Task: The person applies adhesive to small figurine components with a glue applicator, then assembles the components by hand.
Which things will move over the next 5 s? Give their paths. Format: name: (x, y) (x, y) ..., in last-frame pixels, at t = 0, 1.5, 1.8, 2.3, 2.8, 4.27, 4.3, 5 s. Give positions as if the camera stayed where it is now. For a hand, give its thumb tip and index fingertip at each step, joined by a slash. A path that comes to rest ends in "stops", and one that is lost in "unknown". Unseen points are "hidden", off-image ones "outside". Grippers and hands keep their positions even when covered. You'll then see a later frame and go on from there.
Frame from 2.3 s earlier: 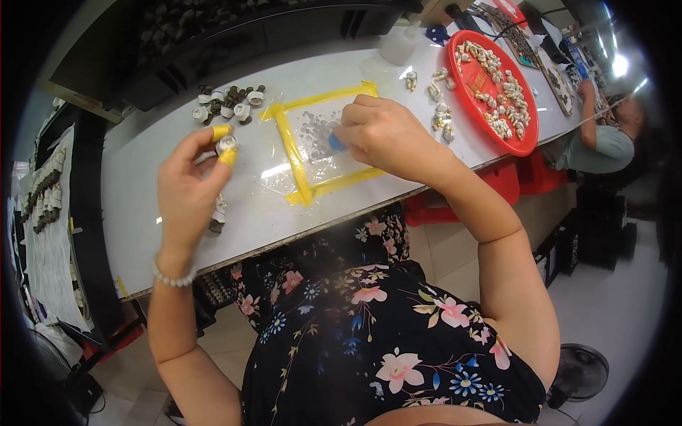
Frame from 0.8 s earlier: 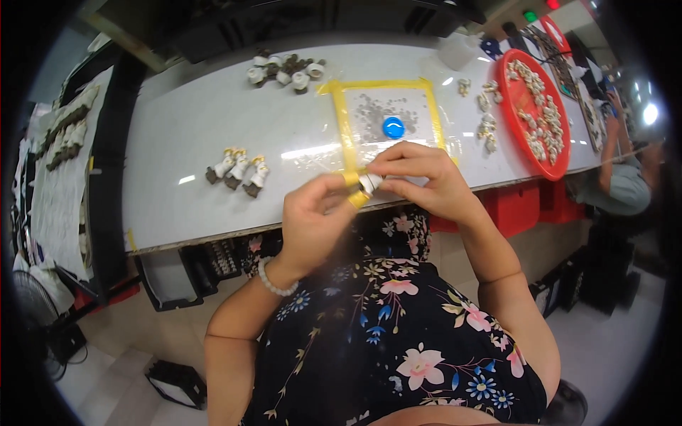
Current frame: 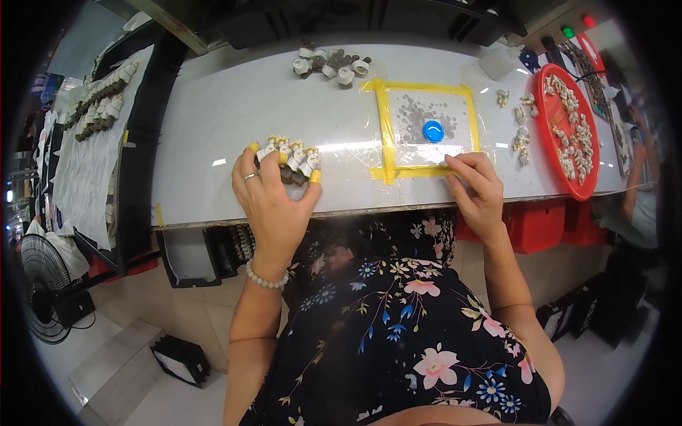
bunch of assembled figurines: (283, 159) (83, 132) (78, 136) hidden hidden hidden hidden hidden
white and brown figurine base: hidden hidden hidden (301, 70) (306, 111) (396, 166) (399, 165) (409, 167)
white and gold figurine top: hidden hidden hidden (522, 144) (496, 137) (440, 135) (440, 134) (425, 162)
left hand: (311, 179)/(278, 157) (75, 136)/(77, 130) (64, 132)/(64, 121) (290, 105)/(285, 74) (302, 122)/(303, 99) (384, 175)/(382, 151) (386, 174)/(386, 151) (397, 173)/(400, 155)
right hand: (451, 178)/(448, 158) (453, 173)/(450, 158) (450, 174)/(446, 156) (528, 153)/(531, 139) (496, 145)/(498, 132) (449, 142)/(438, 127) (449, 142)/(438, 126) (433, 172)/(423, 149)

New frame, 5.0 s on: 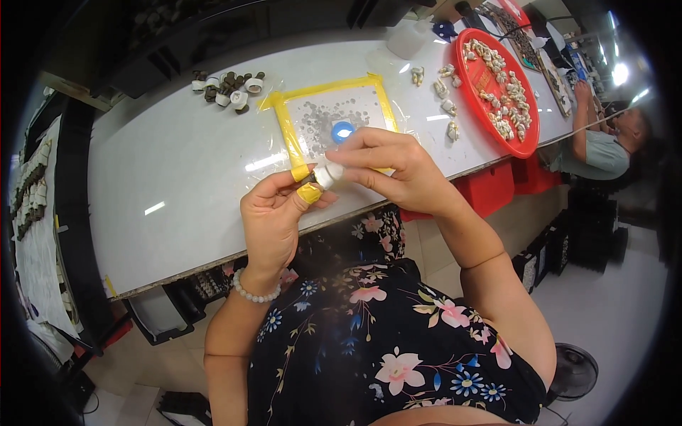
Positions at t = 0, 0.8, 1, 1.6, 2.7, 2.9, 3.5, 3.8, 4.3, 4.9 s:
white and brown figurine base: (321, 177) (174, 201) (165, 196) (139, 182) stops
white and gold figurine top: (335, 168) (181, 187) (173, 182) (148, 166) stops
white and brown figurine base: hidden hidden hidden (236, 122) (289, 177) (305, 172) (319, 174) (320, 176) (325, 175) (237, 184)
white and gold figurine top: (453, 131) (456, 125) (415, 125) (397, 145) (345, 131) (353, 129) (338, 164) (340, 165) (337, 168) (249, 174)
left hand: (311, 185)/(311, 165) (172, 219)/(156, 205) (203, 162)/(184, 138) (232, 131)/(226, 111) (283, 182)/(286, 159) (296, 180)/(298, 158) (309, 186)/(308, 164) (310, 188)/(308, 166) (316, 187)/(315, 170) (235, 201)/(226, 183)
right hand: (349, 175)/(332, 154) (450, 131)/(453, 116) (412, 137)/(410, 118) (398, 154)/(397, 140) (357, 137)/(344, 124) (365, 139)/(351, 123) (350, 170)/(332, 150) (350, 173)/(334, 154) (349, 177)/(332, 156) (422, 56)/(441, 33)

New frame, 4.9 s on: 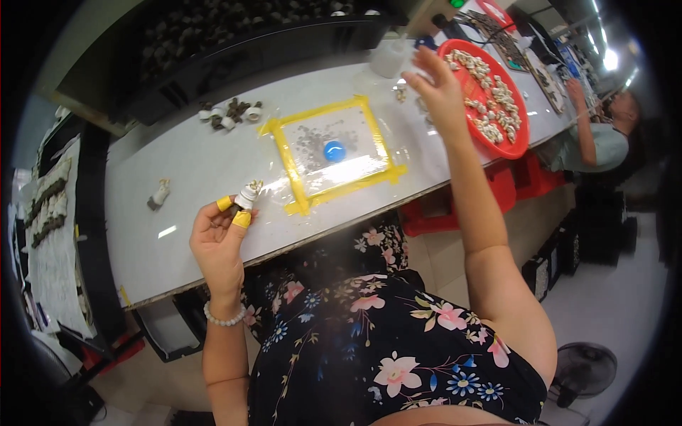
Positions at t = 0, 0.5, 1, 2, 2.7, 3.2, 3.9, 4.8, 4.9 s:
white and brown figurine base: (244, 200) (244, 214) (251, 214) (256, 212) (227, 192) (244, 198) (290, 216) (304, 218) (305, 219)
white and gold figurine top: (253, 189) (249, 198) (258, 197) (261, 195) (240, 178) (243, 184) (303, 205) (320, 215) (321, 216)
translucent plastic glue bottle: (389, 56) (403, 58) (400, 145) (385, 147) (398, 66) (394, 59) stops
left hand: (243, 215)/(234, 200) (244, 230)/(238, 228) (250, 225)/(244, 229) (255, 222)/(249, 223) (222, 210)/(213, 183) (226, 208)/(242, 183) (282, 227)/(282, 202) (297, 229)/(299, 204) (298, 229)/(299, 206)
right hand: (404, 73)/(420, 49) (394, 63)/(399, 53) (398, 164)/(398, 136) (388, 159)/(398, 142) (393, 75)/(397, 62) (411, 65)/(427, 40) (310, 222)/(297, 198) (326, 226)/(317, 205) (327, 227)/(318, 207)

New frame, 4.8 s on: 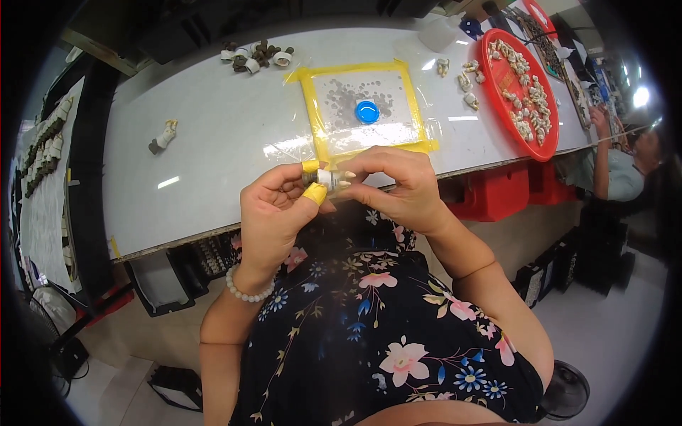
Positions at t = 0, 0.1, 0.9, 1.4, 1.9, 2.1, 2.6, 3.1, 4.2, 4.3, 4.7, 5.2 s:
white and brown figurine base: (159, 143) (159, 143) (159, 143) (159, 143) (169, 146) (171, 151) (174, 163) (164, 169) (164, 168) (163, 167) hidden hidden
white and gold figurine top: (169, 129) (169, 129) (169, 129) (169, 129) (174, 130) (173, 138) (175, 150) (171, 154) (170, 155) (167, 155) hidden hidden
white and brown figurine base: (322, 180) (323, 181) (318, 186) (207, 166) (178, 155) (181, 159) (180, 168) (179, 168) (173, 174) (171, 174) stops
white and gold figurine top: (341, 179) (342, 180) (339, 184) (213, 151) (185, 140) (186, 144) (187, 152) (182, 153) (179, 158) (176, 158) hidden hidden
white and gold figurine top: (471, 101) (471, 101) (471, 101) (471, 102) (462, 102) (459, 105) (455, 107) (451, 108) (449, 106) (447, 106) (423, 105) (386, 111)
left hand: (313, 191)/(319, 164) (314, 191)/(319, 166) (307, 184)/(314, 171) (207, 183)/(200, 167) (190, 154)/(164, 134) (190, 159)/(167, 142) (191, 168)/(168, 147) (169, 181)/(153, 158) (179, 180)/(162, 162) (180, 177)/(159, 160) (210, 87)/(216, 54) (227, 127)/(222, 110)
right hand: (346, 192)/(341, 167) (347, 193)/(341, 169) (356, 181)/(344, 163) (476, 109)/(478, 98) (463, 108)/(468, 97) (461, 113)/(466, 100) (455, 115)/(459, 102) (453, 117)/(455, 102) (451, 116)/(454, 100) (449, 117)/(453, 101) (427, 115)/(429, 99) (389, 122)/(382, 104)

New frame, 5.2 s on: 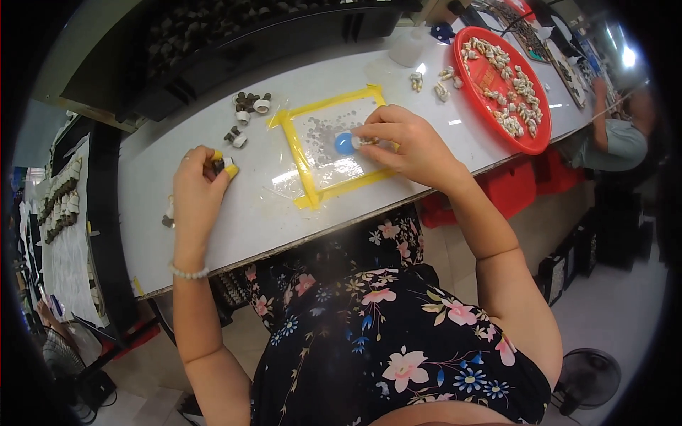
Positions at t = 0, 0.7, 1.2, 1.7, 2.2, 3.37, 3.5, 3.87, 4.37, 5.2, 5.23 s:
white and brown figurine base: (224, 164) (260, 196) (305, 185) (315, 188) (318, 194) hidden hidden (189, 222) stops
white and gold figurine top: (361, 141) (349, 140) (351, 137) (331, 179) (330, 188) (192, 208) stops
white and brown figurine base: (235, 137) (235, 137) (235, 137) (235, 137) (235, 137) (235, 137) (235, 137) (241, 163) (277, 192) (316, 187) (316, 187)
white and gold figurine top: (441, 92) (441, 92) (441, 92) (441, 92) (441, 92) (417, 133) (416, 134) (413, 136) (351, 142) (329, 175) (329, 178)
left hand: (224, 175)/(217, 159) (263, 214)/(249, 192) (307, 202)/(297, 175) (311, 204)/(302, 180) (312, 208)/(307, 190) (207, 211)/(183, 194) (226, 174)/(214, 146) (243, 173)/(240, 152) (260, 198)/(267, 175) (308, 201)/(306, 178) (308, 200)/(306, 179)
right hand: (368, 149)/(359, 133) (359, 143)/(350, 133) (360, 145)/(348, 127) (340, 188)/(325, 168) (341, 198)/(327, 179) (420, 144)/(417, 125) (422, 143)/(418, 122) (419, 146)/(414, 128) (359, 146)/(347, 134) (340, 182)/(323, 164) (340, 183)/(322, 165)

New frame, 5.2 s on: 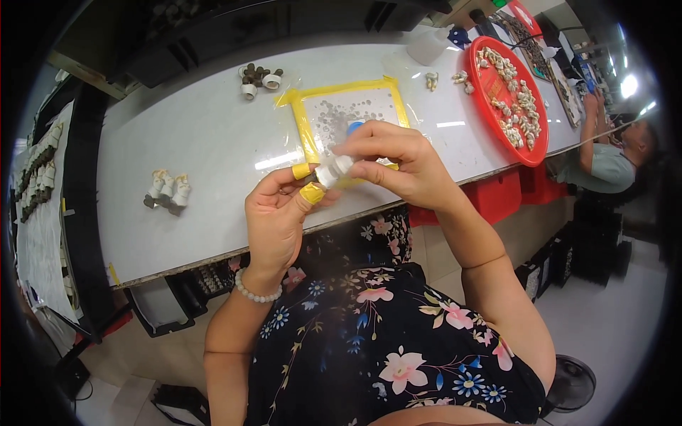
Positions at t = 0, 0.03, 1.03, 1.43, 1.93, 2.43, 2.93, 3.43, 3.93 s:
white and brown figurine base: (325, 175) (325, 175) (214, 203) (198, 207) hidden hidden hidden hidden hidden
white and gold figurine top: (342, 164) (341, 166) (216, 188) (202, 189) hidden hidden hidden hidden hidden
bunch of assembled figurines: hidden hidden hidden (179, 193) (178, 194) (86, 224) hidden hidden hidden
left hand: (315, 189)/(314, 165) (315, 189)/(314, 165) (215, 220)/(207, 210) (206, 211)/(163, 193) (199, 207)/(171, 180) (115, 239)/(79, 215) unknown
right hand: (354, 172)/(339, 151) (353, 173)/(338, 152) (398, 156)/(392, 131) (405, 159)/(402, 136) (407, 156)/(401, 134) (410, 155)/(403, 135) (415, 151)/(408, 132) (414, 149)/(406, 129) (404, 150)/(397, 130)

